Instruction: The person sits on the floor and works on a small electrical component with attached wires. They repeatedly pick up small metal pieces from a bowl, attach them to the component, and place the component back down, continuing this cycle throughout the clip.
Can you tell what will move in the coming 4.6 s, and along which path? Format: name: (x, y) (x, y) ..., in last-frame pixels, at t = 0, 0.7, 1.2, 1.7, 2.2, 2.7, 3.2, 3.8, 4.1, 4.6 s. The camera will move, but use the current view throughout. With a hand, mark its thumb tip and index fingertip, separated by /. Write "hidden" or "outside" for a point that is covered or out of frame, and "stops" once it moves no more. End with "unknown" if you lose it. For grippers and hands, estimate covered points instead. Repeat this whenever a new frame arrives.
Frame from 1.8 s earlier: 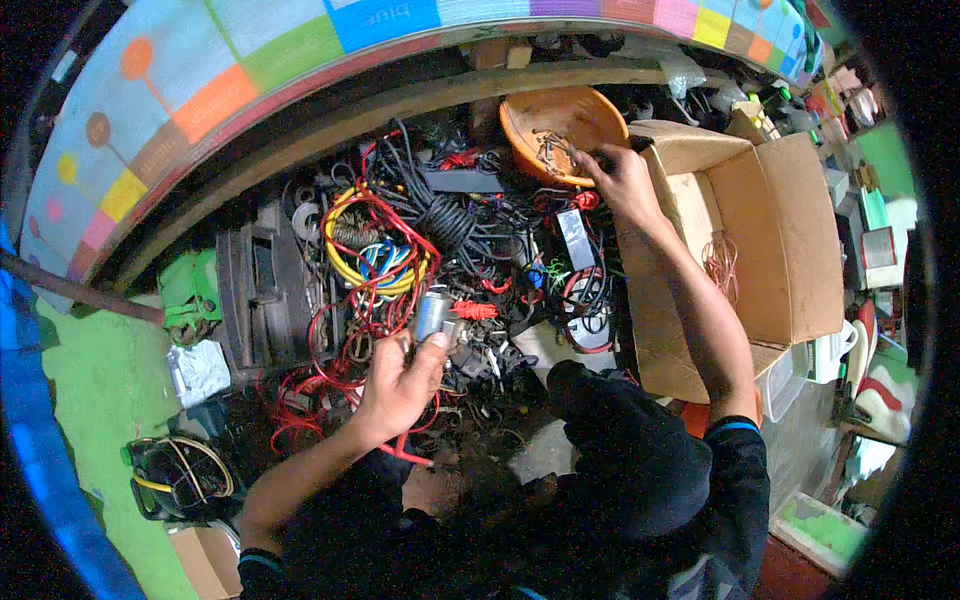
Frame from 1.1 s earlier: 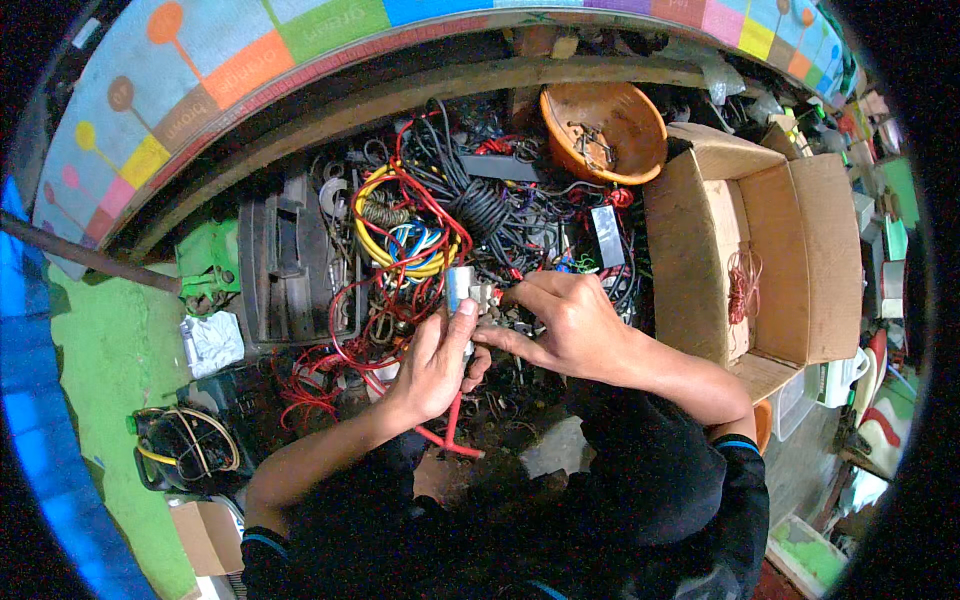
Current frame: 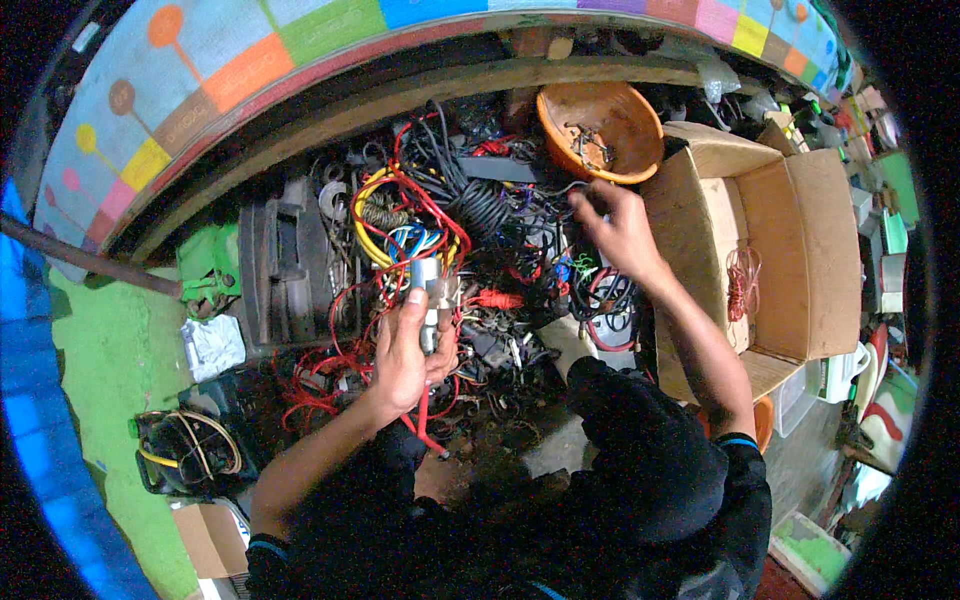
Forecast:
red T-handle wrench with magnetic socket: (427, 318) (462, 316) (475, 322) (460, 323) (457, 311) (463, 313) (461, 315) (486, 327) (485, 320) (538, 283)
left hand: (408, 285)/(444, 329) (449, 306)/(480, 350) (450, 306)/(483, 347) (453, 308)/(472, 352) (448, 300)/(472, 341) (463, 301)/(476, 346) (459, 311)/(477, 342) (493, 346)/(483, 330) (497, 341)/(488, 327) (440, 276)/(470, 274)
right hand: (575, 200)/(585, 205) (500, 332)/(487, 302) (516, 301)/(506, 293) (662, 164)/(640, 163) (575, 201)/(574, 181) (503, 325)/(496, 305) (603, 174)/(600, 172) (525, 299)/(509, 276) (512, 321)/(506, 281) (579, 255)/(566, 238)

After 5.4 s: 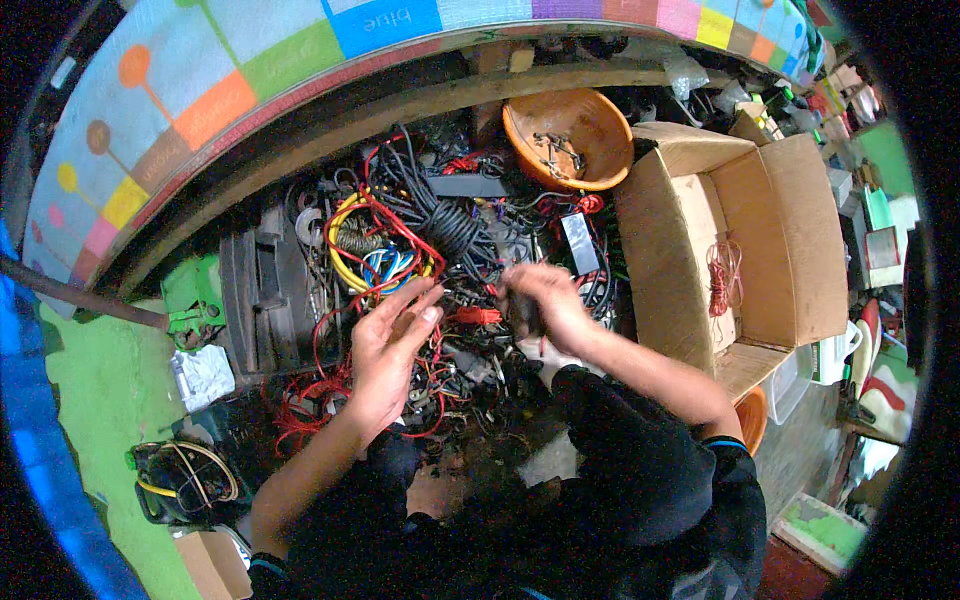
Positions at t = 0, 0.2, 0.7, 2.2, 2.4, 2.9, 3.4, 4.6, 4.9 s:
red T-handle wrench with magnetic socket: (523, 307) (577, 240) (453, 320) (499, 383) (469, 379) (451, 363) (458, 325) (355, 346) (352, 512)
coiled black cable: (450, 226) (450, 226) (450, 226) (450, 226) (450, 226) (459, 211) (512, 347) stops
small orange-red wire bundle: (475, 316) (475, 316) (475, 316) (475, 316) (475, 316) (529, 244) (525, 269) hidden hidden
left hand: (429, 311)/(426, 283) (422, 313)/(426, 288) (442, 305)/(444, 290) (507, 421)/(509, 416) (476, 412)/(480, 407) (450, 379)/(458, 380) (457, 338)/(459, 344) (267, 455)/(364, 369) outside/(349, 451)
right hand: (510, 279)/(503, 293) (568, 205)/(555, 215) (459, 341)/(458, 340) (488, 347)/(492, 334) (490, 329)/(505, 326) (553, 264)/(544, 237) (545, 294)/(537, 258) (475, 334)/(447, 274) (510, 495)/(509, 393)

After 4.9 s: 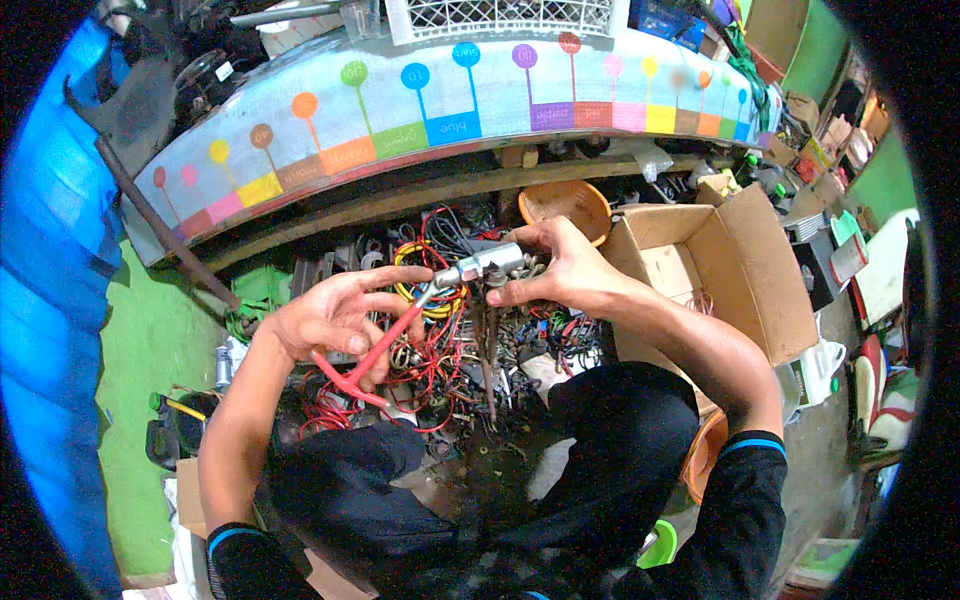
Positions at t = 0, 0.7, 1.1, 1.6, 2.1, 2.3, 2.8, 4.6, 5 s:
red T-handle wrench with magnetic socket: (420, 300) (404, 346) (400, 340) (384, 348) (377, 361) (384, 364) (389, 371) (379, 371) (391, 376)
grey steel sliding bar: hidden (454, 339) (441, 335) (421, 334) (401, 333) (407, 336) (411, 339) (389, 351) (410, 351)
long rusty metal rod: (487, 333) (501, 412) (485, 407) (464, 401) (452, 402) (458, 405) (462, 411) (432, 412) (455, 413)
left hand: (375, 346)/(427, 273) (399, 289)/(418, 302) (382, 280)/(410, 284) (350, 275)/(375, 279) (338, 284)/(358, 285) (345, 285)/(364, 284) (349, 288)/(370, 290) (329, 284)/(368, 288) (332, 282)/(377, 285)
right hand: (496, 301)/(500, 275) (458, 278)/(448, 267) (474, 281)/(457, 262) (515, 254)/(494, 248) (602, 209)/(604, 211) (609, 234)/(610, 228) (598, 217)/(604, 203) (583, 205)/(593, 201) (483, 288)/(474, 273)

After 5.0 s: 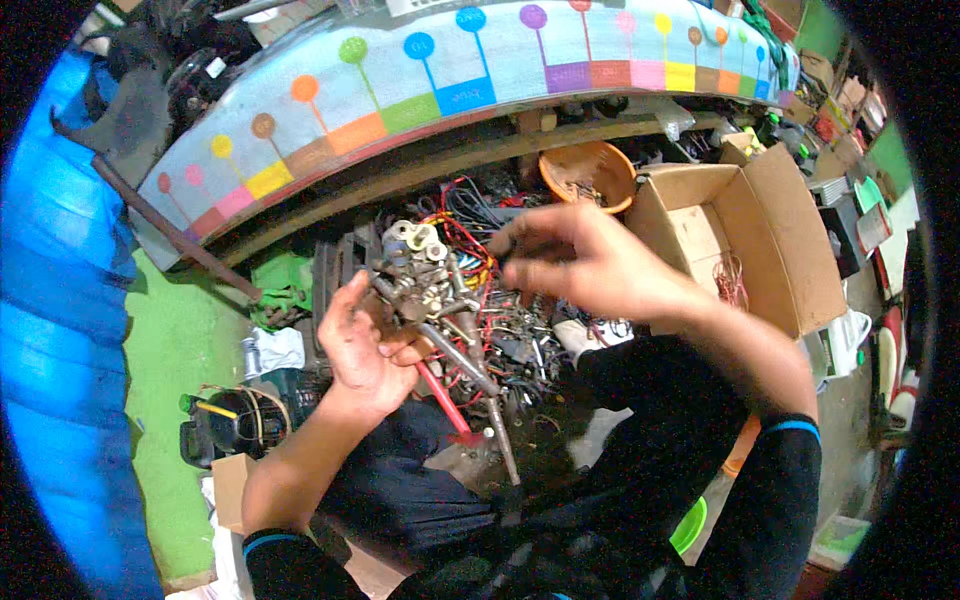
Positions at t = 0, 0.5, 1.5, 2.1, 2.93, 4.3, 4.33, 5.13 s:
grey steel sliding bar: (439, 339) (439, 351) (430, 351) (433, 351) (423, 353) (427, 346) (422, 348) (441, 340)
long rusty metal rod: (490, 402) (491, 417) (476, 412) (480, 410) (468, 407) (471, 400) (469, 401) (492, 399)
left hand: (351, 273)/(399, 272) (351, 279)/(411, 275) (335, 274)/(393, 282) (339, 273)/(401, 281) (320, 278)/(379, 280) (332, 273)/(381, 280) (330, 276)/(380, 282) (355, 272)/(412, 274)
right hand: (514, 270)/(502, 253) (484, 328)/(485, 295) (606, 216)/(610, 208) (471, 318)/(469, 286) (586, 262)/(590, 248) (591, 244)/(587, 237) (596, 250)/(594, 242) (470, 304)/(462, 283)

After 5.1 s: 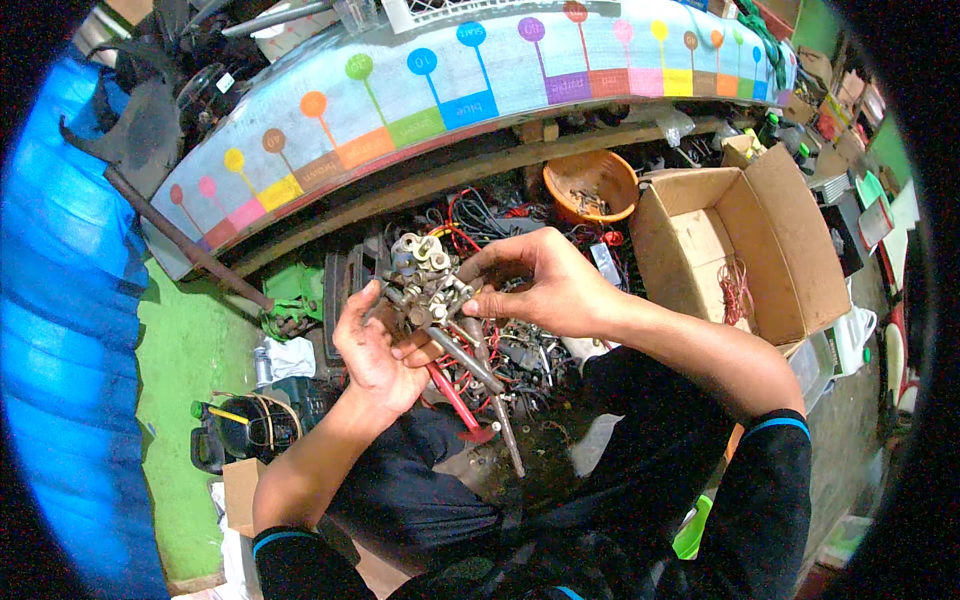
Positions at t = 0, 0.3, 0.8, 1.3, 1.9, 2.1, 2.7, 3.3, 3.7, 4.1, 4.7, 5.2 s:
red T-handle wrench with magnetic socket: (432, 367) (439, 370) (418, 371) (409, 374) (358, 372) (340, 394) (297, 409) (296, 406) (360, 378) (400, 333) (401, 340) (410, 334)
grey steel sliding bar: (447, 343) (462, 341) (434, 365) (414, 361) (363, 337) (345, 358) (296, 373) (297, 370) (371, 338) (425, 274) (408, 269) (403, 272)
long rusty metal rod: (497, 400) (514, 383) (491, 410) hidden hidden hidden hidden hidden hidden hidden hidden hidden
left hand: (365, 280)/(419, 281) (384, 283)/(427, 284) (345, 285)/(402, 278) (317, 291)/(373, 280) (286, 304)/(325, 298) (264, 330)/(302, 324) (221, 359)/(251, 352) (229, 360)/(254, 350) (291, 311)/(321, 303) (365, 266)/(382, 270) (380, 261)/(386, 279) (394, 256)/(396, 271)
right hand: (474, 309)/(466, 290) (496, 292)/(484, 279) (553, 233)/(542, 220) (606, 230)/(610, 222) (536, 371)/(519, 363) (511, 440)/(505, 433) (492, 383)/(492, 383) (441, 341)/(439, 333) (438, 326)/(443, 307) (460, 309)/(467, 271) (442, 295)/(469, 316) (437, 291)/(435, 319)

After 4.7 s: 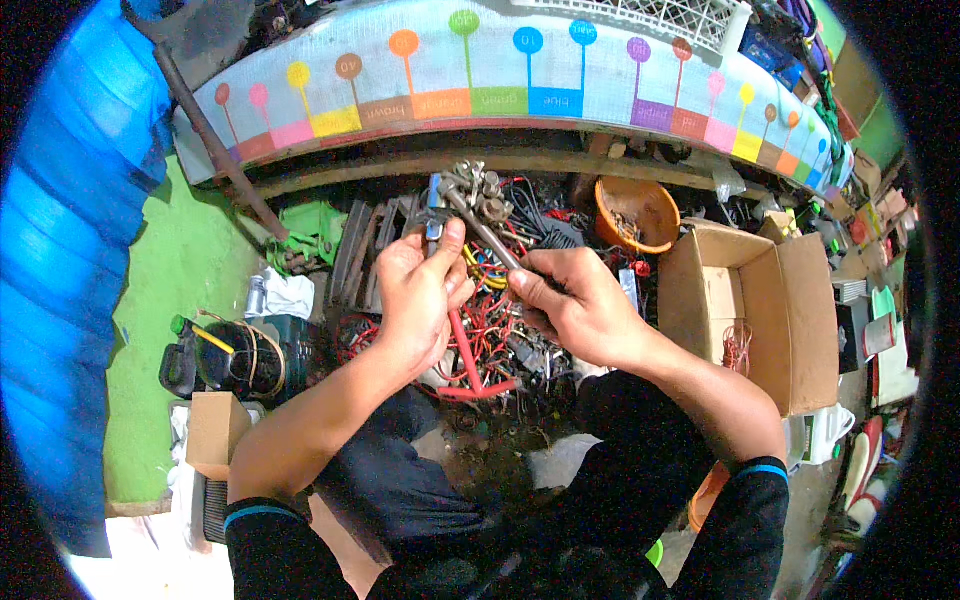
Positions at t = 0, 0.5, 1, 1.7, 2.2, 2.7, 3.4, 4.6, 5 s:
red T-handle wrench with magnetic socket: (453, 307) (460, 304) (473, 311) (462, 293) (440, 253) (434, 254) (338, 320) (411, 301) (477, 299)
grey steel sliding bar: (485, 235) (483, 236) (478, 251) (482, 250) (503, 263) (499, 235) (546, 187) hidden hidden
left hand: (457, 218)/(456, 238) (467, 217)/(466, 234) (477, 235)/(485, 234) (472, 223)/(471, 235) (451, 251)/(451, 230) (456, 252)/(453, 228) (339, 260)/(340, 257) (425, 243)/(429, 229) (489, 227)/(491, 228)
right hand: (514, 273)/(532, 302) (513, 267)/(504, 296) (489, 283)/(480, 302) (496, 261)/(487, 289) (537, 286)/(553, 289) (570, 248)/(536, 214) (574, 208)/(572, 202) (518, 262)/(527, 250) (541, 262)/(557, 282)

